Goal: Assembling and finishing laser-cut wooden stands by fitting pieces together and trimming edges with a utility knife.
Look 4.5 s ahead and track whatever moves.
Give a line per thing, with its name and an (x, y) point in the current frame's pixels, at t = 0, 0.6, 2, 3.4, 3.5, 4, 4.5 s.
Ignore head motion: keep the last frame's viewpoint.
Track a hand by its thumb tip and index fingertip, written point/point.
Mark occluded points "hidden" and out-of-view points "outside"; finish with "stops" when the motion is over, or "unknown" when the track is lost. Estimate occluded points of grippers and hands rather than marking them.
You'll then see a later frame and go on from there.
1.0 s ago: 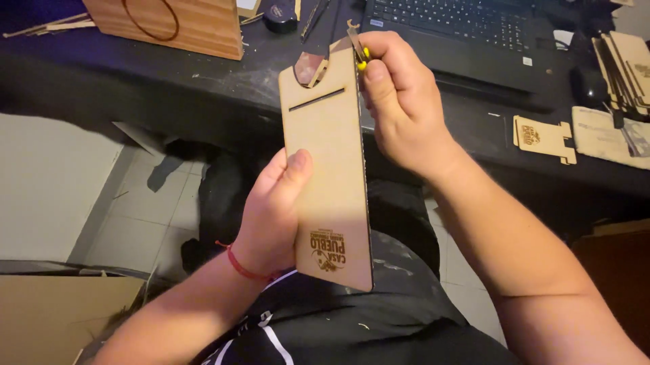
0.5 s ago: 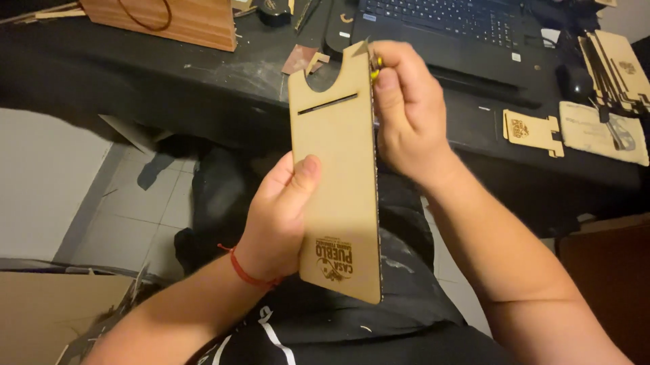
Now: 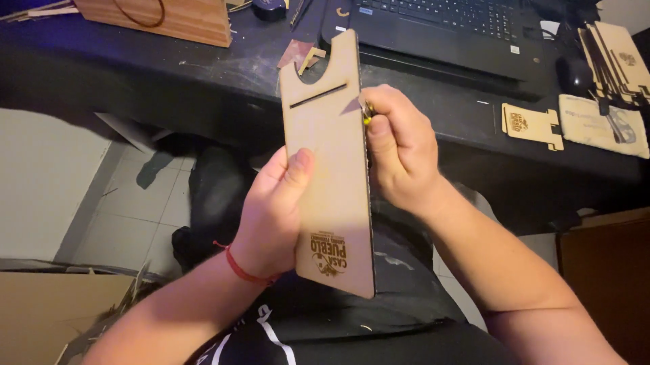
engraved wooden stand panel with slot: (328, 167) (335, 175) (320, 158) (314, 152) (312, 151) (312, 149) (308, 147)
yellow and black utility knife: (366, 112) (377, 136) (379, 179) (371, 184) (366, 181) (363, 191) (364, 202)
left hand: (305, 155)/(330, 146) (311, 163)/(333, 153) (289, 152)/(316, 140) (283, 146)/(306, 134) (282, 146)/(305, 138) (282, 146)/(303, 140) (278, 146)/(298, 137)
right hand: (378, 119)/(352, 108) (386, 145)/(361, 134) (389, 189)/(365, 174) (384, 300)/(353, 159) (380, 301)/(349, 150) (384, 293)/(341, 172) (383, 284)/(342, 188)

